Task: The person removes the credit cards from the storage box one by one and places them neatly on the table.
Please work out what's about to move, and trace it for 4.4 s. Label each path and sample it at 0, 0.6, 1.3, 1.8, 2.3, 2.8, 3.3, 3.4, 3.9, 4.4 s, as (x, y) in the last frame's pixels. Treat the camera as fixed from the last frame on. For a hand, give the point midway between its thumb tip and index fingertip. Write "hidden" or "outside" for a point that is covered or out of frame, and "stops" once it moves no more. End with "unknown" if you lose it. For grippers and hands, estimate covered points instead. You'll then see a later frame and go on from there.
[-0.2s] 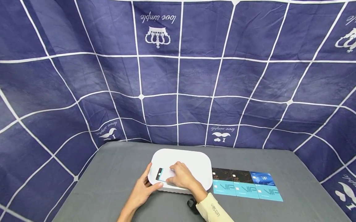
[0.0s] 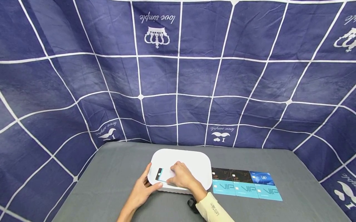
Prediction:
white card with pink floral print: (171, 176) (170, 176) (170, 175) (169, 174) (167, 171) (174, 174) (205, 187) (213, 190) (229, 193) (226, 200)
right hand: (166, 179) (169, 181) (169, 180) (168, 177) (165, 174) (173, 177) (203, 192) (210, 195) (227, 199) (224, 206)

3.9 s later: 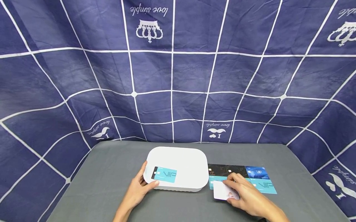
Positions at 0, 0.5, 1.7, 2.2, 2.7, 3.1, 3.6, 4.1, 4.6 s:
white card with pink floral print: (226, 191) (223, 198) stops
right hand: (223, 195) (221, 202) (221, 201) (220, 201) (209, 203) (191, 197) (172, 178) (162, 171) (163, 176)

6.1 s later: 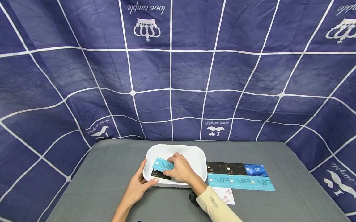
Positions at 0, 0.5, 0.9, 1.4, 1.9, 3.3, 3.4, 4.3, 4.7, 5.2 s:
light blue VIP card: (164, 165) (165, 163) (176, 166) (210, 170) (236, 190) (247, 199) (245, 199) stops
right hand: (162, 170) (164, 168) (176, 170) (210, 174) (236, 195) (246, 204) (246, 203) (245, 201) (245, 200) (241, 196)

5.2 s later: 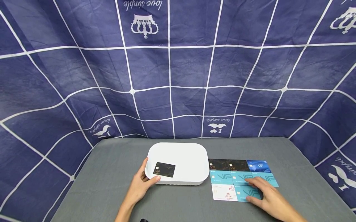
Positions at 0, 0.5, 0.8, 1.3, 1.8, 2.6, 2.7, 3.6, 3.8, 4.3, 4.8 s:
right hand: (244, 193) (236, 193) (248, 199) (248, 199) (236, 196) (170, 168) (167, 165) (161, 173) stops

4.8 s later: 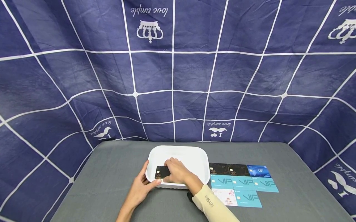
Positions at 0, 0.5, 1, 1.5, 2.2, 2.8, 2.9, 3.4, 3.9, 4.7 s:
black VIP card: (165, 172) (165, 171) (166, 168) (181, 169) (230, 194) (267, 201) (269, 202) (275, 200) (272, 200) (271, 199)
right hand: (162, 177) (163, 174) (163, 171) (179, 172) (227, 198) (265, 206) (267, 207) (275, 206) (273, 204) (270, 200)

